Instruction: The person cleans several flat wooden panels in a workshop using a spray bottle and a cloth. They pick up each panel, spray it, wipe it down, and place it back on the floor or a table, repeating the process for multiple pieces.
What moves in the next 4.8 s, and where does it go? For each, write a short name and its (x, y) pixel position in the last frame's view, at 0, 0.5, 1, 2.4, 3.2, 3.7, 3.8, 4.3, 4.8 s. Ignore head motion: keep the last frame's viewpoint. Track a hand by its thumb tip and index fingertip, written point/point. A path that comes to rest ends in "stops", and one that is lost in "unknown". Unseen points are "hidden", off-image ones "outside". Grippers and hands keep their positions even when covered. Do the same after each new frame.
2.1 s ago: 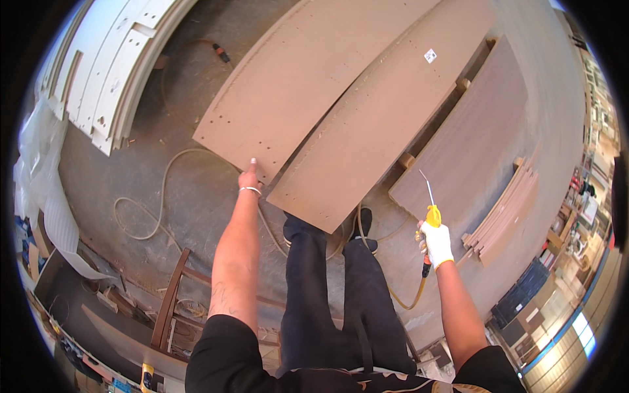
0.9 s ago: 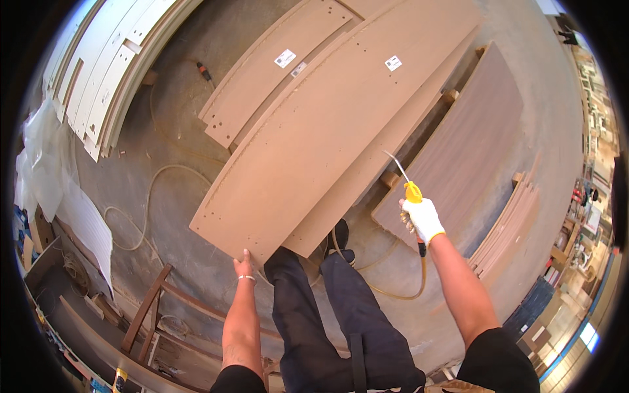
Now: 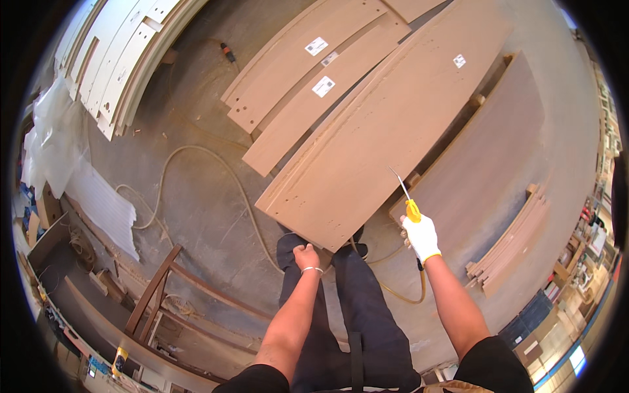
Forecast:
yellow air blow gun: (413, 210) (427, 221) (356, 244) (374, 237) (373, 234) (376, 233) (376, 234) (382, 216) (331, 120)
long wide wooden panel: (395, 128) (403, 111) stops
pair of narrow wooden boards: (320, 90) (320, 90) (320, 65) (322, 41) (310, 27) (320, 33) outside outside (267, 68)
left hand: (308, 244)/(303, 245) (267, 193)/(239, 189) (281, 163)/(260, 131) (282, 145)/(283, 120) (257, 155)/(275, 160) (256, 178)/(322, 174) (252, 184)/(307, 177) (259, 197)/(289, 196) (286, 228)/(248, 188)
right hand: (402, 218)/(404, 225) (413, 227)/(414, 234) (353, 251)/(362, 252) (367, 244)/(375, 247) (367, 241)/(374, 244) (371, 241)/(377, 242) (371, 240)/(378, 242) (374, 225)/(377, 228) (314, 126)/(319, 139)

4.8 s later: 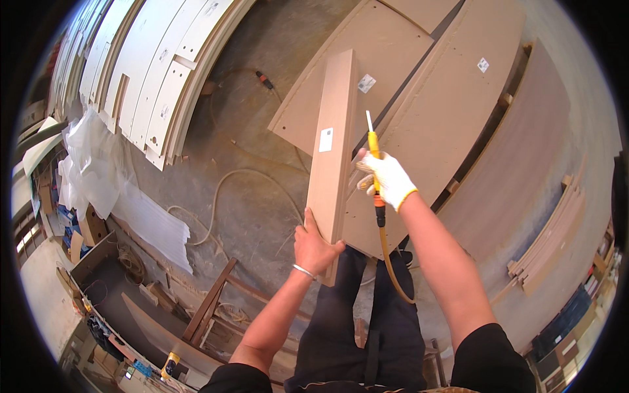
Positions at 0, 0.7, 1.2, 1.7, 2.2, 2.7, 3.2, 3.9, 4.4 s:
yellow air blow gun: (374, 145) (339, 146) (471, 189) (443, 174) (442, 285) (421, 365) (404, 379) (428, 370) (480, 334)
pair of narrow wooden boards: (333, 157) (304, 117) (216, 121) (229, 182) (296, 346) outside outside (299, 392) (249, 378)
left hand: (341, 243)/(304, 210) (298, 152)/(287, 133) (273, 136)/(256, 125) (275, 169)/(256, 164) (302, 319)/(300, 309) outside/(334, 390) outside/(361, 388) (300, 382)/(299, 369) (267, 360)/(270, 350)
right hand: (360, 154)/(365, 163) (318, 163)/(333, 136) (464, 198)/(464, 203) (438, 198)/(445, 205) (443, 296)/(447, 291) (426, 366)/(423, 363) (411, 379)/(408, 373) (433, 371)/(430, 365) (480, 341)/(472, 336)

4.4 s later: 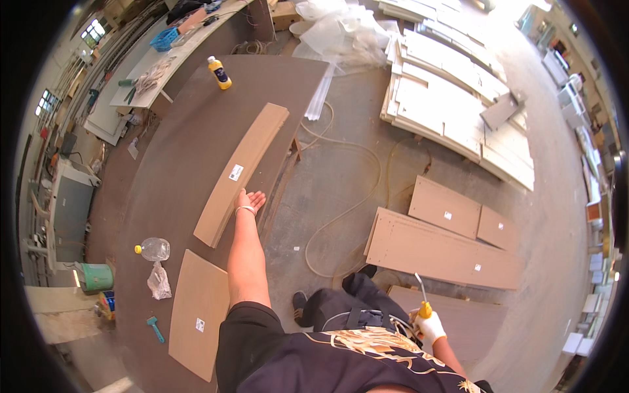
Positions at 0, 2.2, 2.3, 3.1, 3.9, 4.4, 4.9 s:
yellow air blow gun: (425, 309) (414, 308) (413, 312) (375, 313) (386, 335) (421, 319) (417, 314)
medium wooden panel with groove and holes: (445, 207) (447, 210) (441, 212) (240, 323) (212, 303) (193, 305) (193, 305)
left hand: (243, 188)/(250, 192) (436, 216)/(434, 216) (430, 222)/(428, 222) (219, 377)/(216, 366) (206, 352)/(194, 349) (228, 305)/(221, 304) (324, 205)/(320, 205)
right hand: (417, 319)/(412, 315) (408, 307)/(407, 308) (408, 311)/(407, 312) (364, 321)/(365, 320) (376, 341)/(375, 340) (411, 327)/(407, 327) (408, 318)/(405, 318)

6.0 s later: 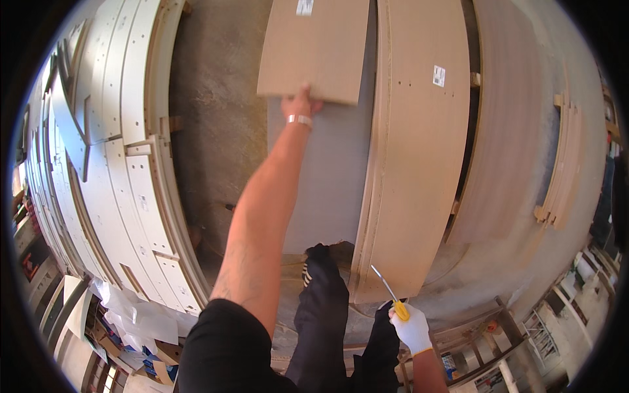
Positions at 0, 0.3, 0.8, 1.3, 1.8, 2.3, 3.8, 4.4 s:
yellow air blow gun: (401, 310) (400, 292) (446, 336) (480, 343) (453, 373) (452, 377) (497, 342) (530, 291)
short rectangular wooden panel: (314, 39) (300, 109) (355, 358) outside outside outside (456, 386) hidden
left hand: (307, 85)/(301, 89) (289, 201)/(293, 194) (286, 307)/(282, 282) outside outside (496, 378)/(490, 376) (482, 354)/(474, 362) (402, 370)/(399, 366)
right hand: (393, 312)/(394, 314) (392, 298)/(401, 305) (445, 338)/(444, 331) (478, 350)/(478, 340) (456, 368)/(453, 362) (461, 372)/(461, 368) (502, 342)/(504, 336) (524, 305)/(522, 301)

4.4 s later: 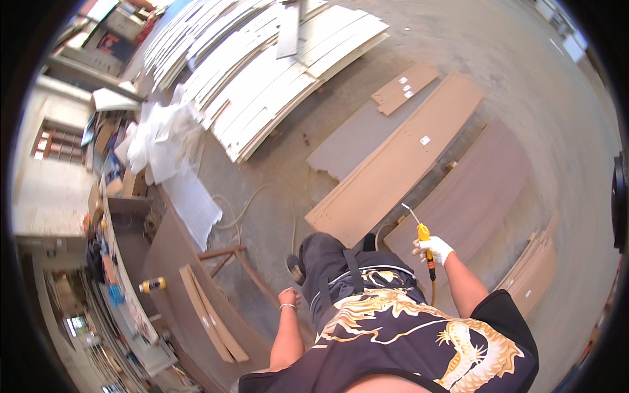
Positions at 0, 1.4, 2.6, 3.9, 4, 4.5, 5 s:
yellow air blow gun: (423, 232) (388, 192) (406, 178) (396, 170) (398, 173) (393, 173) (395, 179)
pair of thin wooden strips: (408, 91) (404, 101) (404, 105) (398, 85) (397, 86) (397, 87) (385, 98)
left hand: (293, 290)/(294, 287) (385, 133)/(377, 117) (373, 135)/(372, 126) (377, 107)/(373, 100) (380, 106)/(376, 99) (388, 104)/(382, 94) (369, 115)/(366, 110)
right hand: (417, 246)/(416, 246) (388, 191)/(390, 196) (403, 176)/(407, 183) (395, 169)/(399, 175) (396, 172)/(400, 178) (393, 172)/(396, 178) (393, 177)/(398, 184)

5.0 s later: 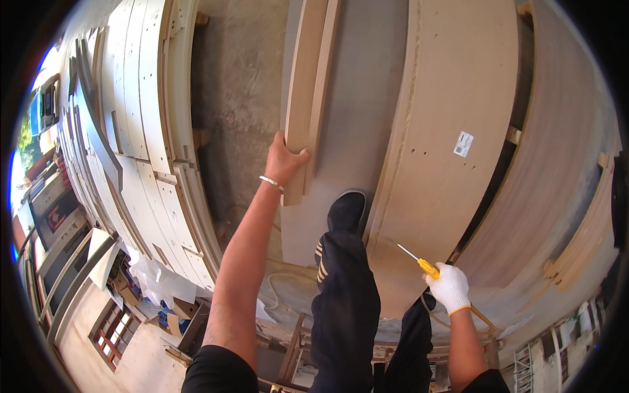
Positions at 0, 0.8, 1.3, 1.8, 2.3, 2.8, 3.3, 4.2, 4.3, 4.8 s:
yellow air blow gun: (429, 268) (425, 277) (430, 279) (434, 271) (433, 275) (455, 264) (445, 276) (465, 267) (425, 275) (426, 278)
pair of thin wooden strips: (307, 84) (439, 106) (445, 124) stops
narrow wooden board with end holes: (325, 69) (325, 69) (356, 84) (331, 88) (313, 66) (294, 54) (143, 118) (279, 80) (312, 104) (319, 185)
left hand: (307, 148)/(293, 134) (416, 180)/(403, 164) (358, 145)/(326, 115) (323, 112)/(315, 112) (302, 53)/(298, 71) (280, 79)/(258, 85) (278, 100)/(271, 102) (271, 171)/(263, 165) (283, 174)/(277, 167) (296, 198)/(287, 193)
right hand: (425, 276)/(437, 274) (424, 285)/(434, 284) (431, 286)/(436, 285) (431, 279)/(440, 275) (429, 285)/(438, 282) (447, 277)/(455, 270) (438, 286)/(448, 281) (453, 273)/(460, 275) (422, 283)/(433, 282) (422, 283)/(431, 282)

